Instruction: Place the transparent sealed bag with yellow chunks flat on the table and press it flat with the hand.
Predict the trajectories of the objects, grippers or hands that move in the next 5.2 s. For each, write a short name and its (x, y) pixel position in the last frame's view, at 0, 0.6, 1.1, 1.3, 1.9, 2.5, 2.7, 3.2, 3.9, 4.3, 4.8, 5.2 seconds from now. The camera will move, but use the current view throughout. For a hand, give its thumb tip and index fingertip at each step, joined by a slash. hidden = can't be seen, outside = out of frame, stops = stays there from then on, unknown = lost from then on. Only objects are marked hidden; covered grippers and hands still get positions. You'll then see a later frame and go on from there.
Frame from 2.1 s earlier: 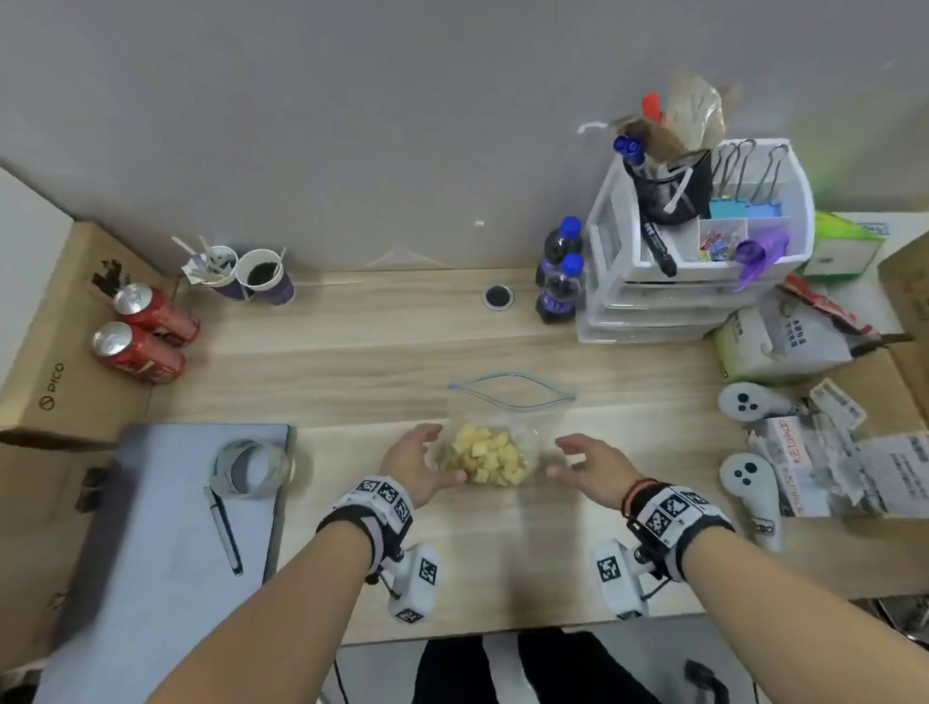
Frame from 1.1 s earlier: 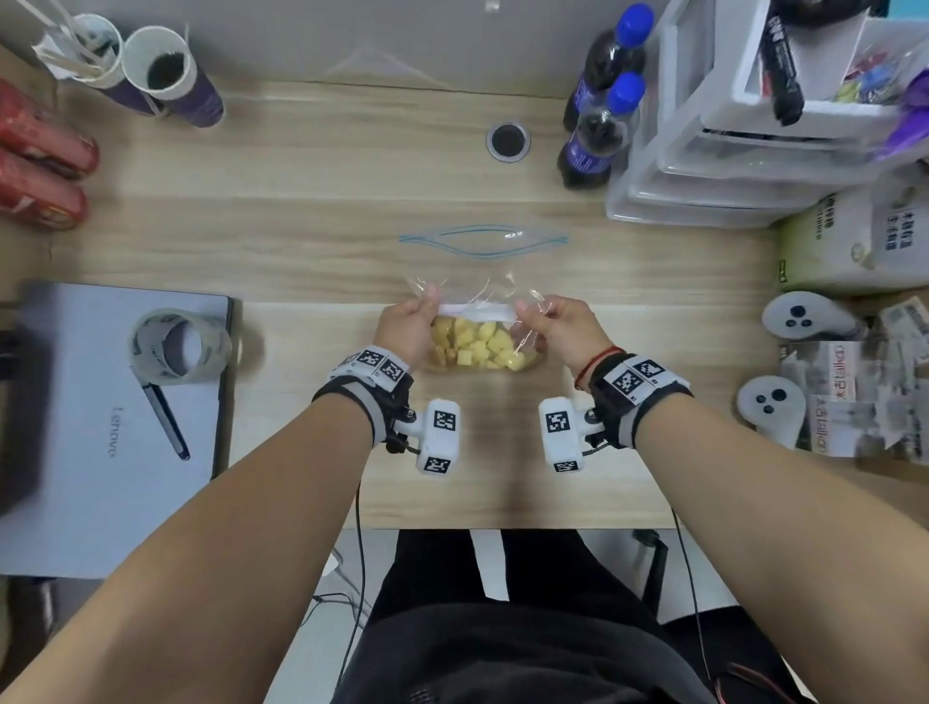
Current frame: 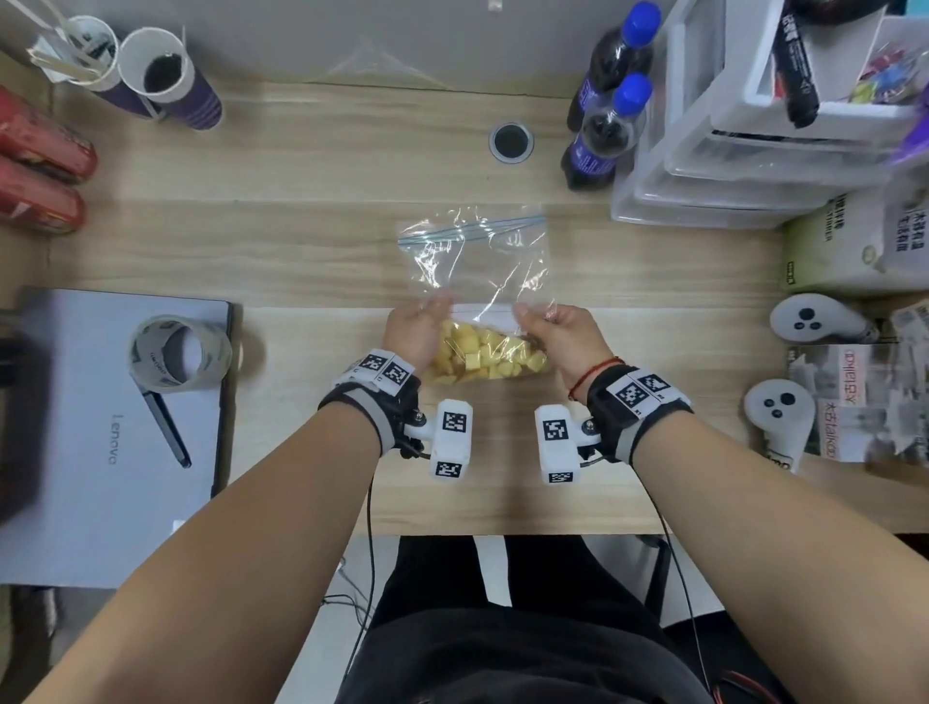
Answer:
transparent zip bag with yellow chunks: (480, 299) (490, 290) (488, 322) (487, 319) (491, 304) (487, 296) (489, 296) (484, 299) (486, 296) (488, 294) (495, 284) (497, 280)
left hand: (448, 292)/(461, 308) (445, 263)/(410, 255) (452, 307)/(431, 289) (449, 302)/(425, 280) (526, 373)/(537, 329) (514, 325)/(523, 288) (509, 357)/(493, 288) (472, 393)/(457, 298) (451, 320)/(459, 289) (454, 312)/(462, 287) (457, 298)/(467, 267) (456, 299)/(461, 273)
right hand: (512, 308)/(514, 321) (553, 299)/(541, 283) (545, 330)/(539, 319) (543, 331)/(544, 317) (548, 318)/(551, 306) (525, 332)/(531, 289) (526, 332)/(533, 289) (508, 322)/(513, 279) (490, 322)/(482, 287) (522, 287)/(521, 249) (528, 291)/(533, 242) (455, 281)/(449, 242)

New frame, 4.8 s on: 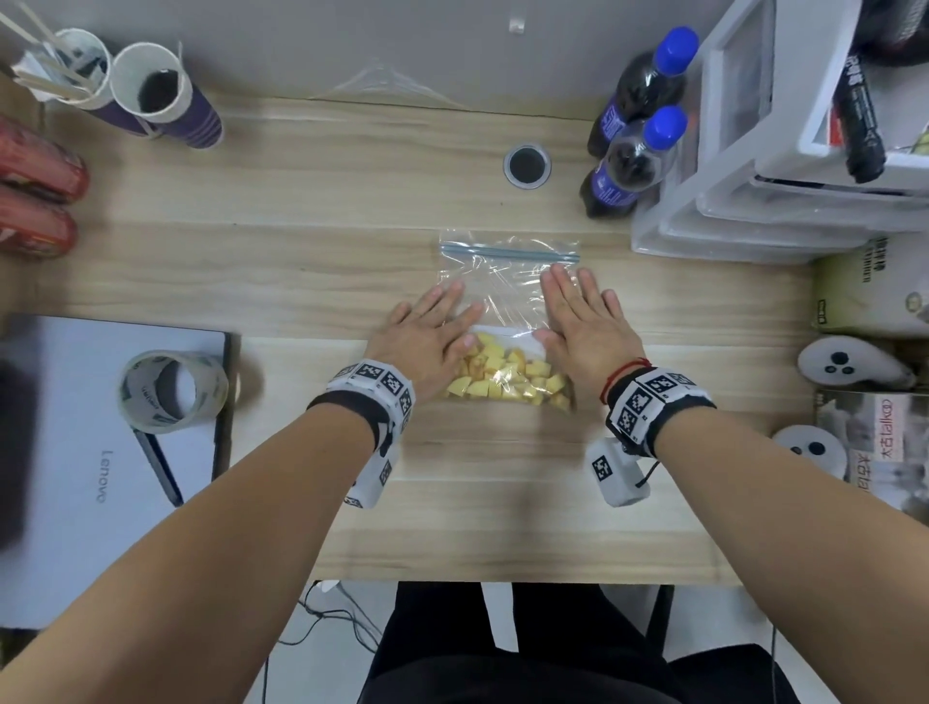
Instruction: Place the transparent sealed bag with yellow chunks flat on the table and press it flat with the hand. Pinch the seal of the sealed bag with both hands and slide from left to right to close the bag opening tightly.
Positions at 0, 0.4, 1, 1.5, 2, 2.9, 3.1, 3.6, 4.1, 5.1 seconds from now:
transparent zip bag with yellow chunks: (508, 319) (511, 316) (510, 320) (510, 320) (505, 315) (488, 342) (488, 342) (488, 352) stops
left hand: (467, 334)/(479, 300) (466, 334)/(471, 304) (510, 318)/(525, 280) (490, 306)/(510, 253) (504, 323)/(541, 270) (498, 347)/(522, 294) (498, 347)/(522, 294) (545, 268)/(537, 257) (541, 271)/(530, 274) (526, 272)/(516, 273)
right hand: (542, 326)/(548, 274) (466, 316)/(460, 273) (527, 296)/(533, 246) (551, 288)/(598, 232) (551, 263)/(585, 243) (544, 267)/(551, 268) (546, 266)/(551, 271) (540, 273)/(545, 276) (546, 272)/(549, 274) (547, 271)/(549, 273)

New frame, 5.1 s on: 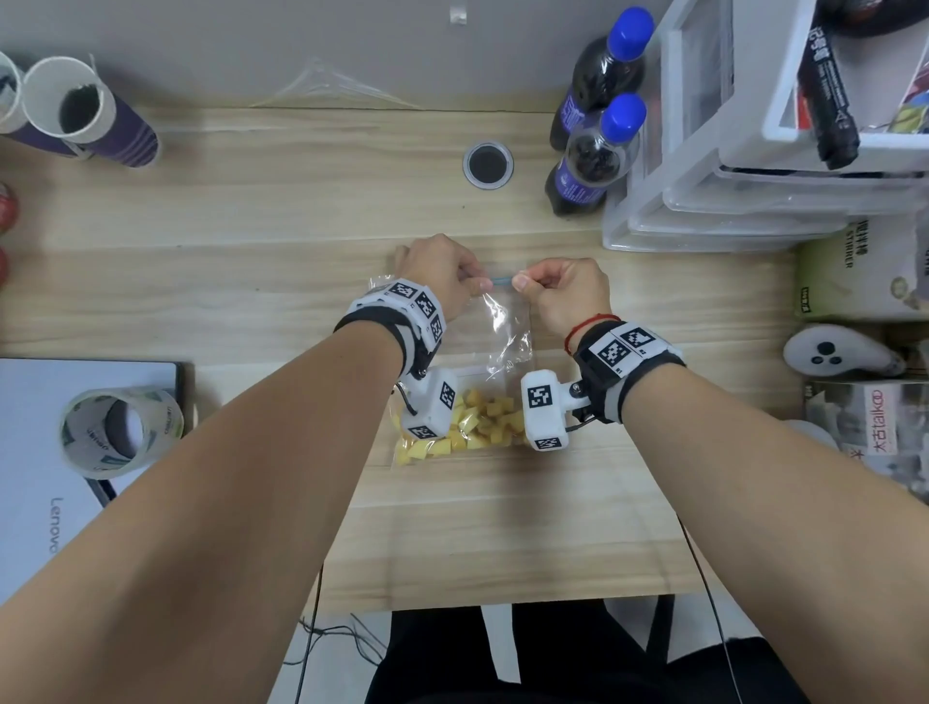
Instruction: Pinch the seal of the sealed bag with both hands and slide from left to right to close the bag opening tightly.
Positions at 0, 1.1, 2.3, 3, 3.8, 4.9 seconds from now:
left hand: (493, 279)/(483, 280) (487, 277)/(479, 279) (458, 274)/(453, 282) (444, 279)/(442, 285) (403, 279)/(402, 281) (410, 274)/(407, 277)
right hand: (515, 276)/(518, 277) (505, 273)/(501, 278) (500, 273)/(500, 279) (472, 275)/(479, 276) (458, 272)/(465, 275) (423, 266)/(432, 272)

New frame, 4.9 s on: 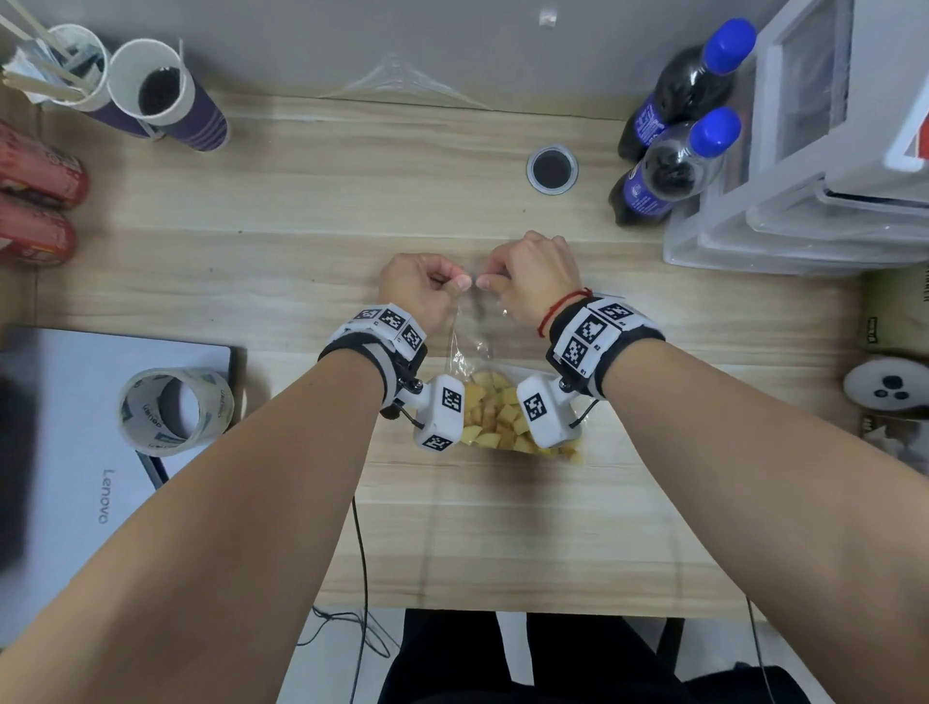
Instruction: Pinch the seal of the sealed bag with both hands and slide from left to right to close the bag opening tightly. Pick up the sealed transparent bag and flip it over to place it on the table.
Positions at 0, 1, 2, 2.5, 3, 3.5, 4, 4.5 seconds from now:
transparent zip bag with yellow chunks: (504, 366) (509, 363) (513, 360) (524, 327) (530, 368) (515, 363) (509, 384) (498, 393)
left hand: (466, 276)/(463, 278) (478, 273)/(470, 277) (474, 266)/(460, 280) (463, 236)/(461, 255) (469, 358)/(462, 364) (463, 320)/(446, 337) (476, 343)/(449, 332) (468, 345)/(446, 328)
right hand: (481, 269)/(488, 274) (530, 277)/(536, 279) (575, 298)/(587, 308) (604, 253)/(601, 258) (599, 367)/(596, 368) (572, 330)/(583, 332) (570, 429)/(544, 359) (538, 427)/(521, 380)

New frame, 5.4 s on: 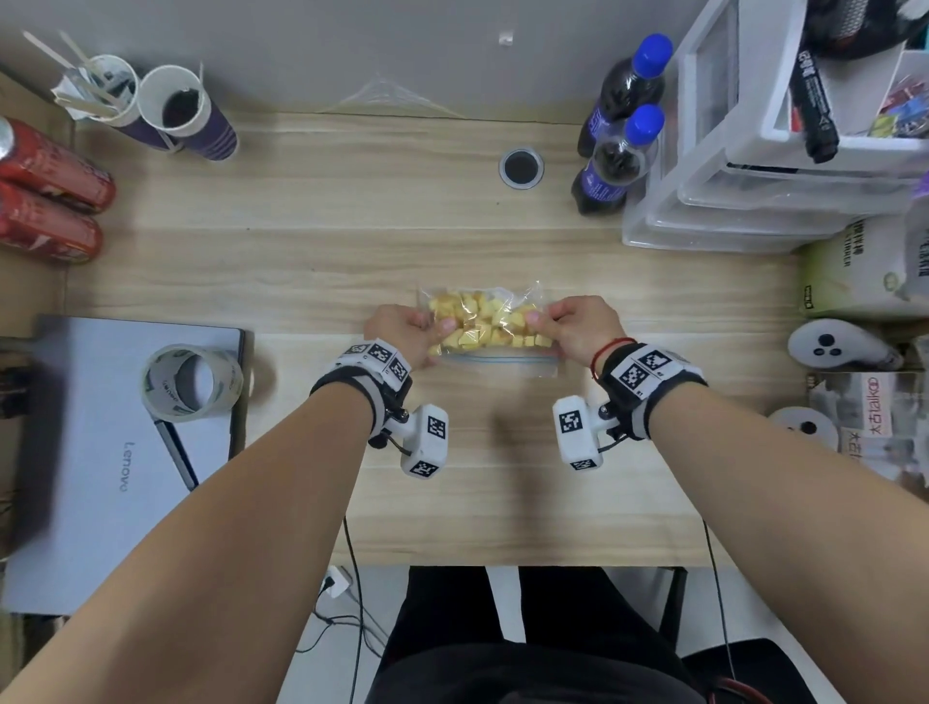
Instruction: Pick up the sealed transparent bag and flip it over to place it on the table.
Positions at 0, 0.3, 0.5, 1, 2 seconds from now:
left hand: (455, 318)/(431, 324) (457, 320)/(431, 356) (469, 338)/(446, 346) (463, 356)/(439, 361) (429, 360)/(412, 382)
right hand: (523, 311)/(538, 322) (529, 336)/(543, 332) (526, 330)/(547, 319) (530, 351)/(552, 326) (541, 354)/(573, 361)

